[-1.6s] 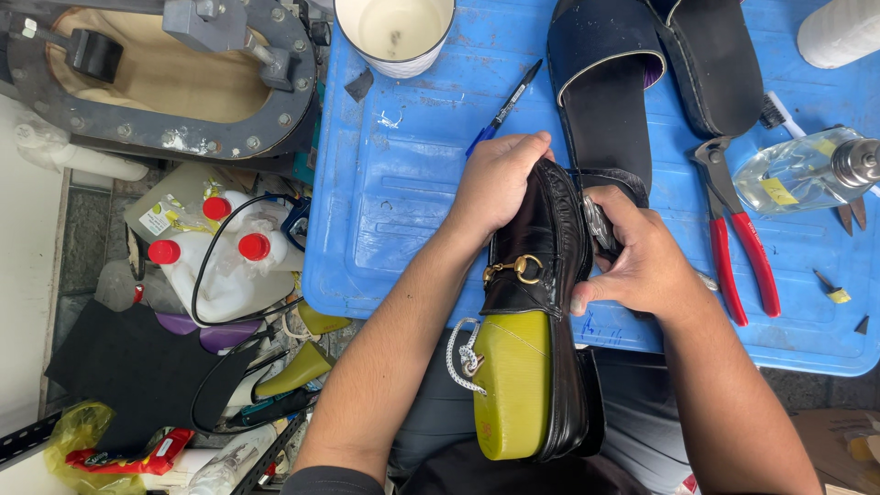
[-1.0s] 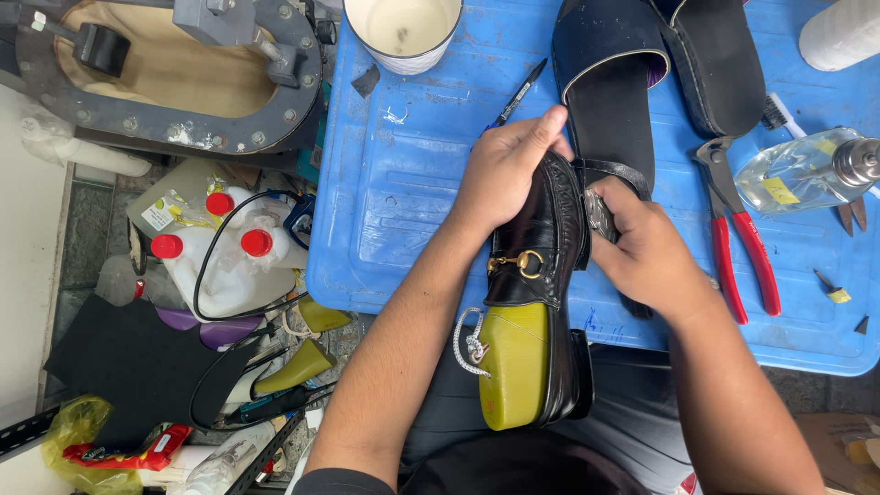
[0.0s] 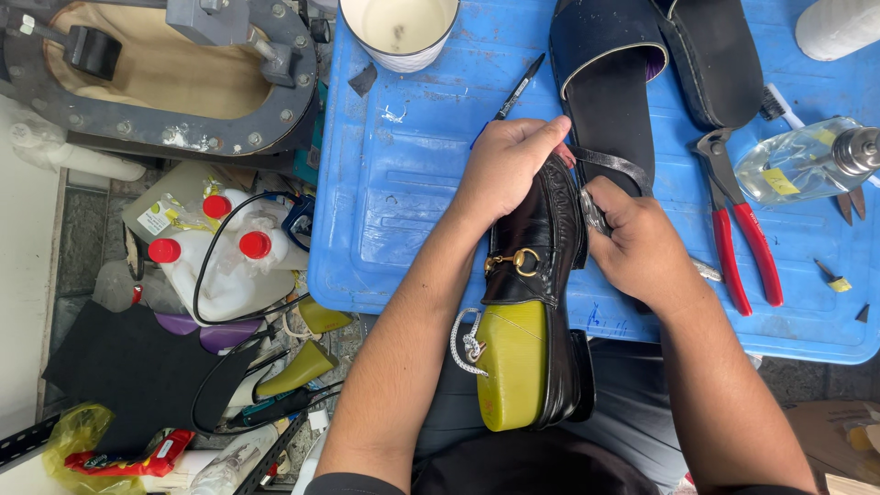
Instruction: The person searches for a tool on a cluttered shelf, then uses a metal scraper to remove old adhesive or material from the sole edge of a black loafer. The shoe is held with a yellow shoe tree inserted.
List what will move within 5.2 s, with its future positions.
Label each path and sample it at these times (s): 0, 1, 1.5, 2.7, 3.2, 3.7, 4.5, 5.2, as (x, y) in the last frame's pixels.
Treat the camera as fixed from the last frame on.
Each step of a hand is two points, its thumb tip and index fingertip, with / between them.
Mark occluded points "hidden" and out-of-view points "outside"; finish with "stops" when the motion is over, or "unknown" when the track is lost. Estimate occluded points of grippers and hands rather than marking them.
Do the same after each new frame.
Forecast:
black loafer with yellow shoe tree: (533, 292) (532, 289) (527, 286) (515, 276) (528, 276) (522, 275) (537, 309) (536, 310)
metal utility knife with black and red handle: (598, 221) (598, 225) (595, 228) (599, 248) (610, 253) (599, 242) (590, 239) (591, 242)
left hand: (564, 122)/(569, 160) (565, 120)/(571, 158) (559, 112)/(562, 152) (533, 426)/(472, 311) (528, 370)/(473, 280) (499, 357)/(484, 335) (520, 358)/(505, 339) (514, 360)/(499, 346)
right hand: (575, 226)/(582, 210) (572, 229)/(588, 211) (574, 240)/(585, 198) (556, 243)/(557, 191) (557, 272)/(574, 179) (548, 263)/(566, 182) (555, 267)/(563, 197) (553, 267)/(556, 211)

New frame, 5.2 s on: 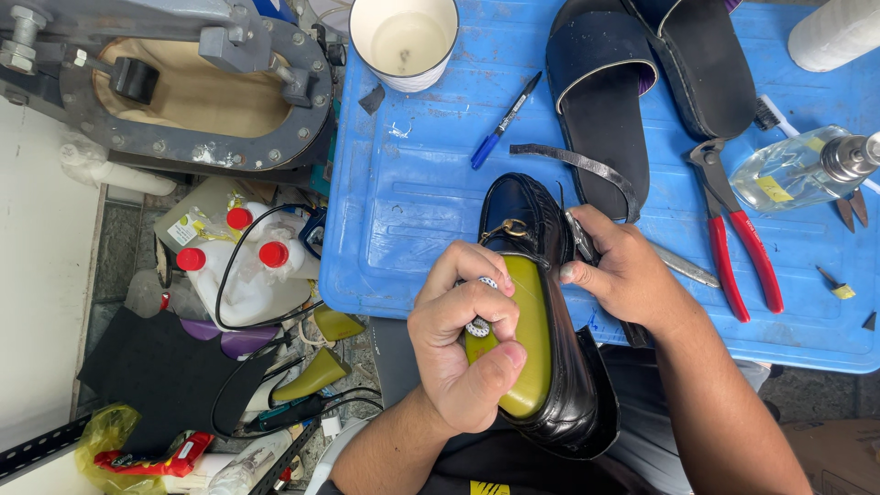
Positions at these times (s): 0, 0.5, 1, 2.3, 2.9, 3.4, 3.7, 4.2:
metal utility knife with black and red handle: (590, 250) (588, 252) (600, 276) (598, 283) (593, 281) (583, 272) (580, 264) (578, 256)
right hand: (554, 273)/(557, 222) (553, 274)/(555, 227) (574, 251)/(553, 214) (577, 249)/(559, 210) (573, 253)/(563, 207) (568, 257)/(560, 211) stops

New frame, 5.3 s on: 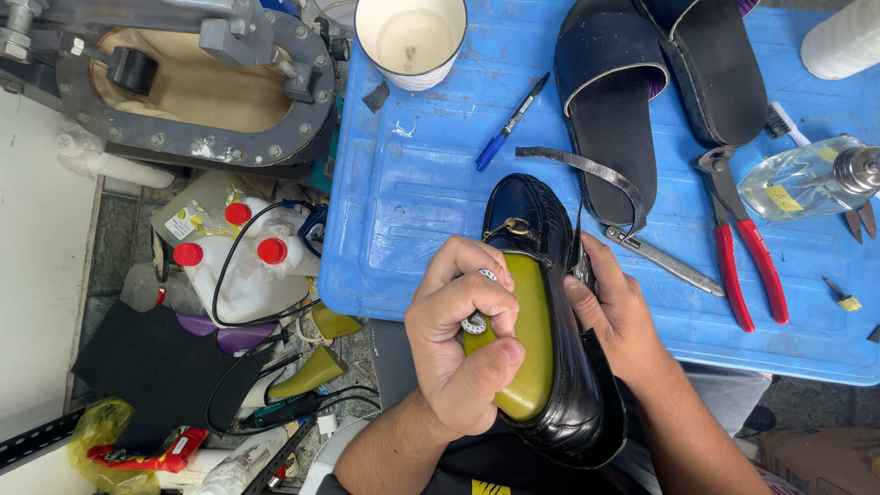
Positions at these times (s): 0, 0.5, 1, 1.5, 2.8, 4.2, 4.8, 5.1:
black loafer with yellow shoe tree: (540, 308) (539, 311) (537, 322) (538, 324) (519, 317) (515, 313) (530, 293) (538, 279)
metal utility knife with black and red handle: (583, 272) (581, 277) (571, 289) (566, 292) (563, 293) (627, 327) (632, 325) (628, 319)
left hand: (511, 346)/(502, 336) (502, 347)/(494, 329) (495, 354)/(490, 330) (491, 354)/(488, 333) (456, 366)/(452, 345) (385, 362)/(390, 350) (432, 312)/(441, 273) (534, 336)/(521, 229)
right hand: (570, 279)/(571, 234) (565, 283)/(567, 239) (554, 295)/(561, 249) (538, 305)/(568, 255) (538, 311)/(557, 262) (625, 308)/(643, 294) (621, 298)/(651, 294) (612, 291)/(640, 288)

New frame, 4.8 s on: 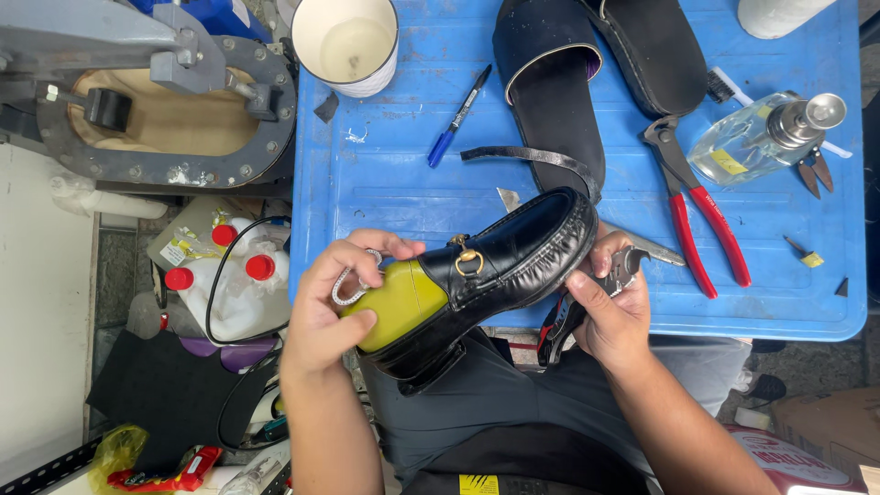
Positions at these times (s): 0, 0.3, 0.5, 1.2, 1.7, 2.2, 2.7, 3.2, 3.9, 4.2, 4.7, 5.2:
black loafer with yellow shoe tree: (474, 285) (484, 270) (486, 268) (487, 255) (490, 253) (489, 253) (486, 251) (496, 253) (494, 255) (492, 254) (501, 254) (490, 256)
metal utility knife with black and red handle: (584, 302) (583, 297) (590, 297) (591, 290) (588, 286) (587, 285) (581, 292) (588, 301) (591, 292) (593, 289) (599, 288) (601, 295)
left hand: (377, 316)/(378, 278) (483, 327)/(450, 225) (488, 317)/(458, 221) (490, 308)/(457, 221) (491, 312)/(458, 221) (490, 312)/(458, 219) (490, 309)/(455, 218) (492, 313)/(464, 221) (496, 312)/(467, 230) (494, 313)/(463, 224) (485, 336)/(459, 246) (443, 304)/(465, 209)
right hand: (571, 277)/(600, 269) (564, 271)/(592, 264) (567, 269)/(594, 265) (563, 275)/(571, 241) (556, 274)/(568, 242) (557, 279)/(569, 234) (550, 288)/(560, 253) (565, 282)/(574, 255) (585, 247)/(587, 234) (584, 251)/(590, 223) (585, 252)/(588, 207) (590, 259)/(590, 203)

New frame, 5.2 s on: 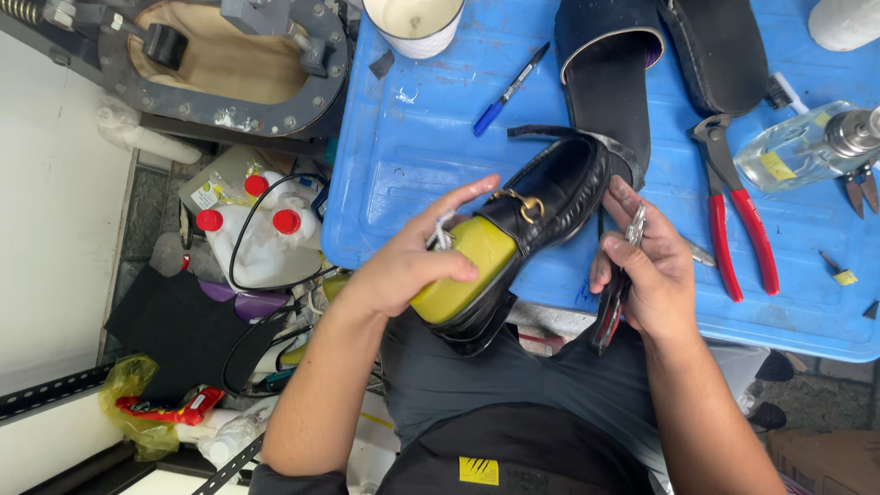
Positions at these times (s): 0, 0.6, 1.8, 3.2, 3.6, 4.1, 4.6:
black loafer with yellow shoe tree: (514, 234) (495, 201) (484, 208) stops
metal utility knife with black and red handle: (619, 279) (593, 296) (570, 267) (567, 263) (567, 263) (567, 266) (572, 291)
left hand: (469, 273)/(494, 185) (484, 271)/(474, 207) (459, 279)/(469, 272) (457, 273)/(469, 268) (455, 272)/(469, 267) (455, 271)/(468, 267) (436, 261)/(458, 252)
right hand: (611, 243)/(614, 190) (557, 269)/(552, 234) (553, 268)/(539, 237) (555, 270)/(545, 246) (556, 271)/(546, 247) (555, 273)/(549, 244) (549, 339)/(544, 237)

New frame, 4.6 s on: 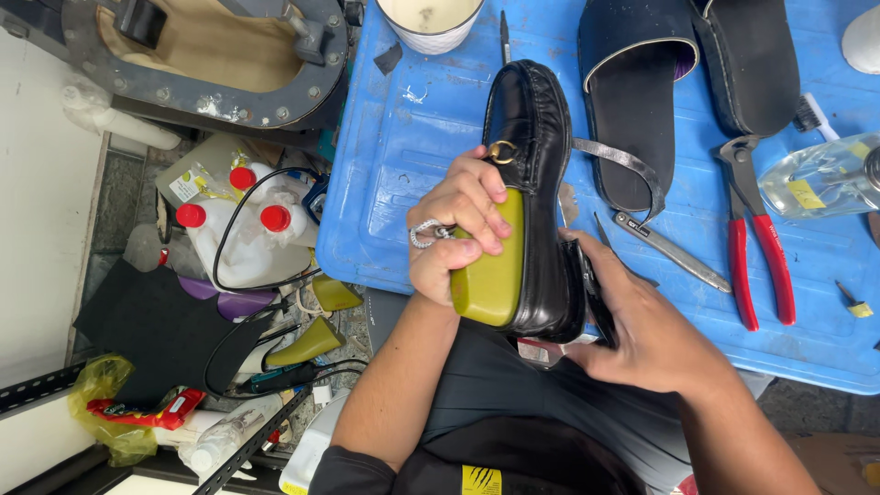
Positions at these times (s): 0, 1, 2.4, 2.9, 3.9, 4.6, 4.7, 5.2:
right hand: (570, 341)/(568, 236) (525, 340)/(579, 239) (527, 338)/(581, 250) (530, 335)/(582, 252) (530, 353)/(580, 258) (534, 344)/(582, 262) stops

